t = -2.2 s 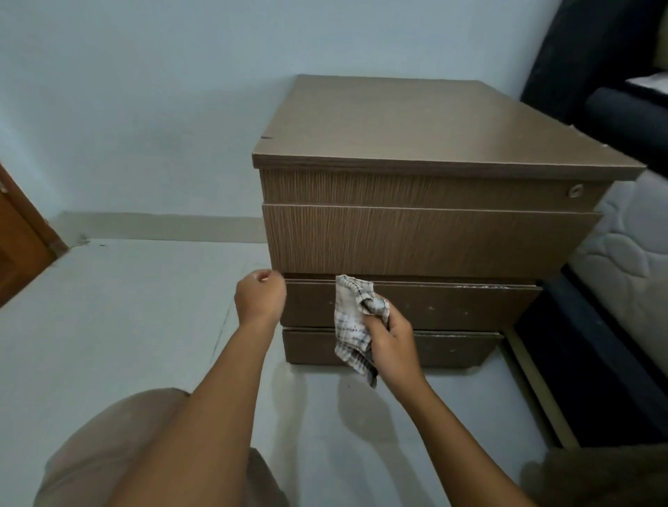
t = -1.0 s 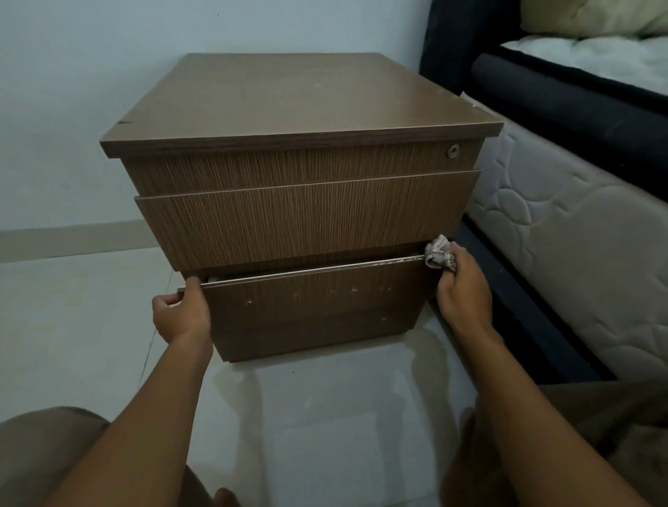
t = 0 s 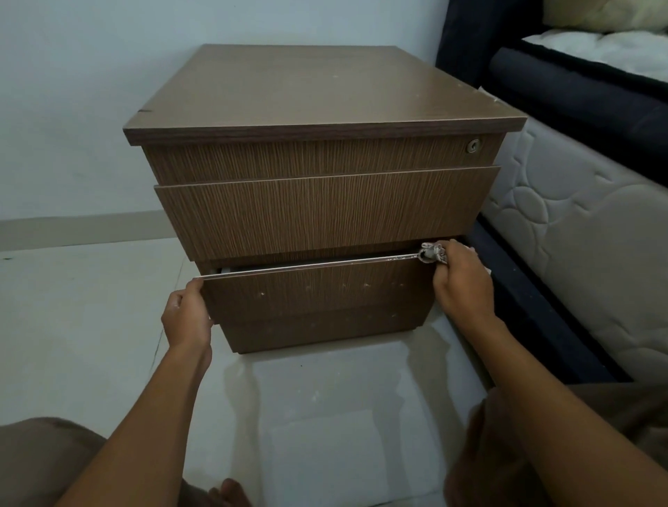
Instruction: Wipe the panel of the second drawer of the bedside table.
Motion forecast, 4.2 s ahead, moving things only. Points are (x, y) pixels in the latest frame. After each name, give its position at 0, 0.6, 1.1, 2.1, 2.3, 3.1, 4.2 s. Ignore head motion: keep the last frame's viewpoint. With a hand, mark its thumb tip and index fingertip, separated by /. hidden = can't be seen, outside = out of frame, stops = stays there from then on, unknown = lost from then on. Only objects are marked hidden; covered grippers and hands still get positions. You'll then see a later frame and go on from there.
checkered rag: (434, 253) (327, 269) (167, 286) (330, 298) (390, 279) (405, 253) (442, 294)
left hand: (195, 279)/(199, 282) (189, 289)/(198, 283) (186, 309)/(204, 298) (200, 277)/(207, 290) (200, 275)/(206, 286) (206, 270)/(205, 283) (208, 291)/(209, 276)
right hand: (446, 263)/(434, 259) (337, 281)/(326, 258) (180, 291)/(160, 275) (337, 296)/(345, 272) (392, 292)/(399, 263) (420, 263)/(407, 254) (442, 298)/(459, 285)

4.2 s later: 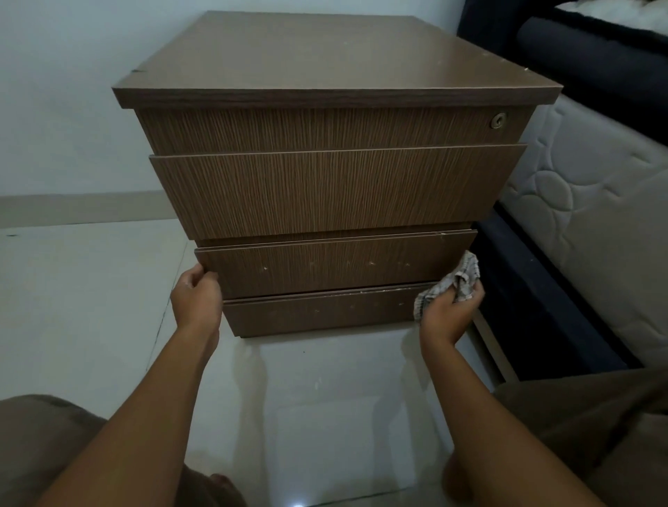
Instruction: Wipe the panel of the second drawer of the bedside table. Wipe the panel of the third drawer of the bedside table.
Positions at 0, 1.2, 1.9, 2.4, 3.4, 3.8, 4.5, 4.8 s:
checkered rag: (453, 283) (234, 282) (221, 275) (220, 258) (362, 335) (409, 326) (434, 293) (429, 294)
left hand: (208, 273)/(209, 258) (176, 261)/(203, 261) (163, 260)/(201, 262) (155, 268)/(191, 265) (231, 305)/(230, 305) (240, 302)/(229, 303) (239, 301)/(223, 310) (230, 312)/(227, 314)
right hand: (454, 288)/(472, 275) (235, 310)/(239, 265) (241, 303)/(228, 250) (227, 284)/(206, 246) (368, 324)/(365, 312) (414, 327)/(413, 310) (446, 309)/(437, 283) (431, 305)/(424, 290)

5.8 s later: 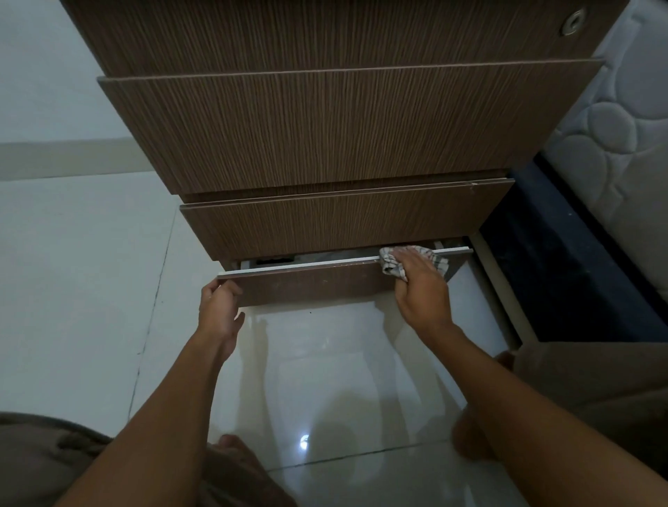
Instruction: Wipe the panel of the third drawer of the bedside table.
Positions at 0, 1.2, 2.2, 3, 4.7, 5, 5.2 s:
checkered rag: (403, 260) (209, 283) (415, 310) (423, 275) (292, 308) (247, 301) (223, 304)
brown wooden drawer: (342, 281) (349, 277) (345, 270) (339, 270) (356, 270) stops
left hand: (238, 296)/(233, 277) (225, 299)/(236, 285) (243, 294)/(227, 274) (242, 299)/(225, 273) (207, 279)/(224, 274) stops
right hand: (402, 279)/(394, 253) (222, 293)/(198, 275) (424, 302)/(423, 296) (425, 272)/(438, 265) (303, 302)/(307, 298) (254, 300)/(256, 297) (223, 300)/(217, 293)

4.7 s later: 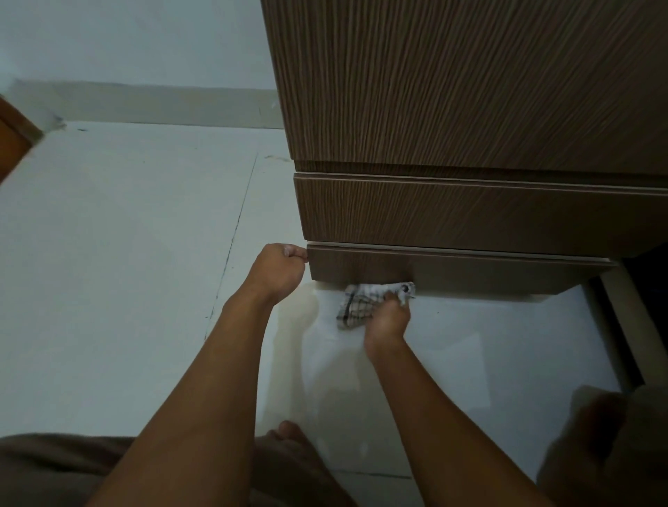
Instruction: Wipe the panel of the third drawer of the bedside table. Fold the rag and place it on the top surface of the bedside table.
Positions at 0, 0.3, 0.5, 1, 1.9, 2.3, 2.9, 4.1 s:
checkered rag: (371, 301) (326, 286) (304, 287) (400, 273) (315, 295) (338, 246) hidden outside
left hand: (293, 258)/(309, 254) (290, 263)/(309, 255) (290, 262)/(311, 258) (280, 250)/(303, 244) (294, 266)/(312, 268) (304, 206)/(317, 212) unknown
right hand: (385, 298)/(387, 292) (335, 287)/(335, 282) (307, 283)/(299, 273) (386, 295)/(421, 261) (324, 273)/(304, 261) (355, 212)/(328, 201) unknown

